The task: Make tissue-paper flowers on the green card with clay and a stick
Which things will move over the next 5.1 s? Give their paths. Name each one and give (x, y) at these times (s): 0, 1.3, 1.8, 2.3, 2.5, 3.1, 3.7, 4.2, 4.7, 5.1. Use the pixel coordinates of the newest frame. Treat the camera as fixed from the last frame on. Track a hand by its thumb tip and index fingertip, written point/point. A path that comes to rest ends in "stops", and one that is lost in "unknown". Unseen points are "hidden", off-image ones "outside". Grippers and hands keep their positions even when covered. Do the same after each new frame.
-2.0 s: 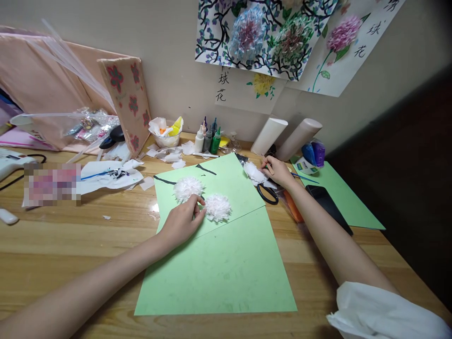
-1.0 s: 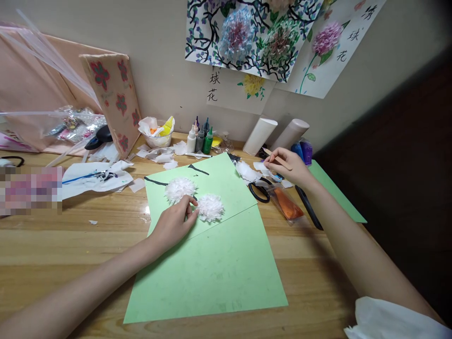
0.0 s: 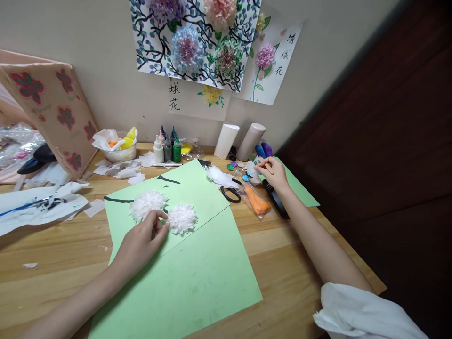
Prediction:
wooden craft stick: (266, 168) (166, 141) (217, 183) (209, 176) (219, 181) (227, 169) (180, 241) (186, 265) (190, 261) (184, 270)
small white tissue piece: hidden hidden hidden hidden hidden (220, 178) (158, 266) (157, 269) (162, 253) (161, 251)
left hand: (169, 224)/(165, 222) (147, 226)/(148, 233) (150, 225)/(146, 235) (151, 225)/(147, 235) (151, 226)/(148, 235) (140, 222)/(138, 235) (155, 265)/(157, 264) (151, 264)/(152, 268) (160, 248)/(161, 249) (160, 244)/(159, 245)
right hand: (255, 167)/(260, 167) (159, 145)/(157, 146) (212, 185)/(212, 183) (203, 179)/(204, 178) (213, 184)/(211, 184) (220, 175)/(220, 177) (167, 261)/(172, 260) (181, 271)/(182, 276) (186, 262)/(186, 272) (178, 274)/(184, 281)

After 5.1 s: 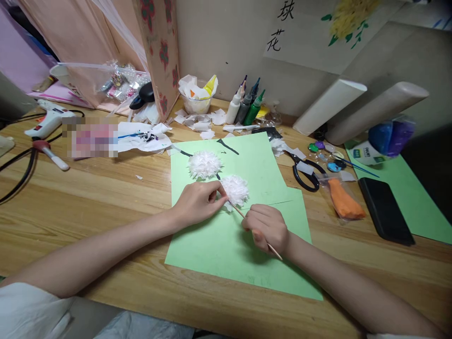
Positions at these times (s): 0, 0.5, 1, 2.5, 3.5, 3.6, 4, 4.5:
wooden craft stick: (255, 231) (247, 217) (242, 236) (242, 247) (292, 224) (295, 225) (294, 228) (286, 211)
green card with white tissue flowers: (226, 178) (226, 178) (226, 178) (226, 178) (223, 193) (225, 195) (224, 193) (224, 182)
left hand: (225, 198)/(223, 198) (218, 186)/(214, 192) (220, 187)/(214, 195) (218, 186)/(212, 196) (168, 183)/(161, 176) (171, 175)/(168, 167) (179, 165)/(178, 148) (184, 167)/(177, 158)
right hand: (255, 233)/(248, 238) (234, 203)/(235, 220) (230, 236)/(240, 237) (226, 247)/(242, 245) (285, 225)/(270, 213) (288, 226)/(273, 213) (286, 229)/(272, 211) (282, 210)/(267, 200)

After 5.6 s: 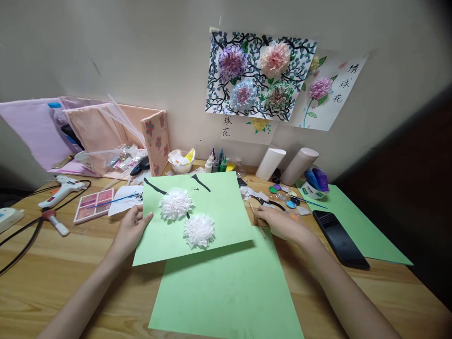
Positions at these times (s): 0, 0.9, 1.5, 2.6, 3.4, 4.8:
wooden craft stick: (252, 210) hidden hidden (256, 222) stops
green card with white tissue flowers: (194, 214) (171, 191) (209, 219) (201, 237) (203, 222) (203, 222)
plastic bag of orange clay: (300, 233) (300, 233) (300, 233) (300, 233) (303, 226) (203, 193)
left hand: (157, 212)/(152, 209) (133, 208)/(124, 204) (165, 218)/(162, 214) (158, 219)/(156, 216) (264, 254)/(263, 232) unknown
right hand: (272, 224)/(263, 228) (254, 219)/(245, 209) (254, 209)/(258, 219) (261, 212)/(261, 213) (297, 224)/(298, 224) (226, 175)/(225, 173)

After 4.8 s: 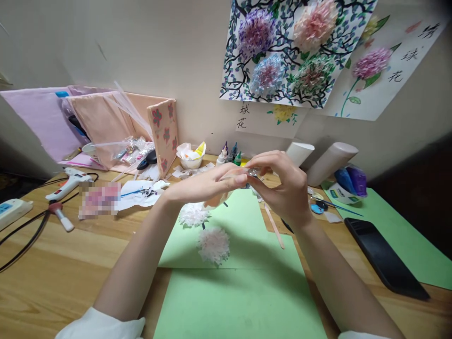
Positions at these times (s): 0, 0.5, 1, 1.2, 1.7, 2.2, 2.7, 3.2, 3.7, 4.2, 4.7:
plastic bag of orange clay: (219, 196) (234, 181) (233, 195) (219, 206) (216, 212) (221, 209) (224, 193) (191, 180) (189, 180) (185, 182) (185, 182)
small lump of orange clay: hidden hidden hidden hidden hidden hidden (277, 177) (329, 148) (246, 171) (251, 164) (257, 165)
right hand: (247, 173)/(247, 169) (249, 186)/(243, 190) (252, 190)/(235, 193) (240, 199)/(232, 190) (233, 200)/(227, 202) (239, 194)/(230, 190) (270, 179)/(264, 178) (320, 154)/(319, 147) (246, 175)/(238, 168) (250, 171)/(244, 163) (255, 168)/(243, 163)

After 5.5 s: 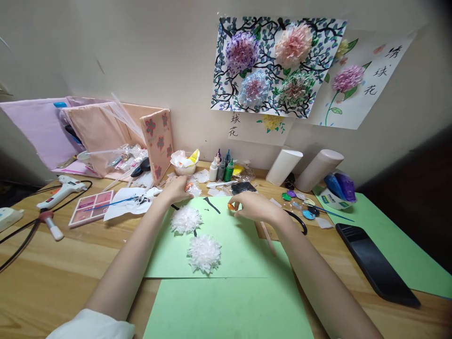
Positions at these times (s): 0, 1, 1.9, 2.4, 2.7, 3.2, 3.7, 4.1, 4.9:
plastic bag of orange clay: (189, 187) (215, 185) (220, 184) (184, 184) (187, 189) (184, 185) stops
small lump of orange clay: (232, 206) (239, 215) (239, 215) (239, 215) (238, 214) (233, 190) (234, 186) (229, 176) (245, 182)
small pinch of orange clay: hidden hidden (231, 183) (247, 210) hidden hidden hidden hidden hidden
left hand: (193, 197)/(190, 184) (220, 194)/(220, 181) (218, 185)/(223, 177) (183, 180)/(185, 166) (190, 179)/(193, 169) (241, 201)/(234, 192) (240, 192)/(226, 186) (237, 181)/(227, 184) (244, 183)/(242, 193)
right hand: (237, 214)/(231, 211) (220, 186)/(220, 181) (223, 186)/(225, 189) (246, 215)/(243, 210) (242, 221)/(238, 216) (232, 194)/(236, 192) (235, 182)/(235, 190) (241, 177)/(237, 178) (238, 187)/(237, 182)

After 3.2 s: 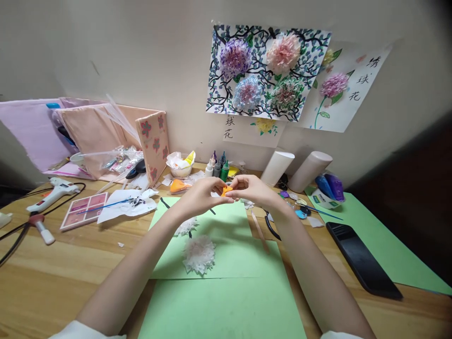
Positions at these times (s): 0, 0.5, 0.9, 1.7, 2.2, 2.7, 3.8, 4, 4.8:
small lump of orange clay: (227, 191) (227, 187) (222, 177) (236, 183) (237, 183) (234, 179) (231, 179) (229, 182) (216, 176)
left hand: (235, 201)/(229, 193) (234, 193)/(221, 187) (230, 182)/(221, 185) (236, 184)/(236, 194) (237, 187)/(244, 195) (233, 172)/(240, 186) (234, 178)/(239, 183) (238, 182)/(243, 186) (228, 178)/(230, 170)
right hand: (226, 195)/(230, 193) (229, 183)/(229, 191) (234, 178)/(231, 179) (231, 188)/(230, 183) (248, 181)/(227, 176) (231, 185)/(226, 173) (231, 184)/(225, 169) (228, 187)/(229, 183) (223, 193)/(221, 174)

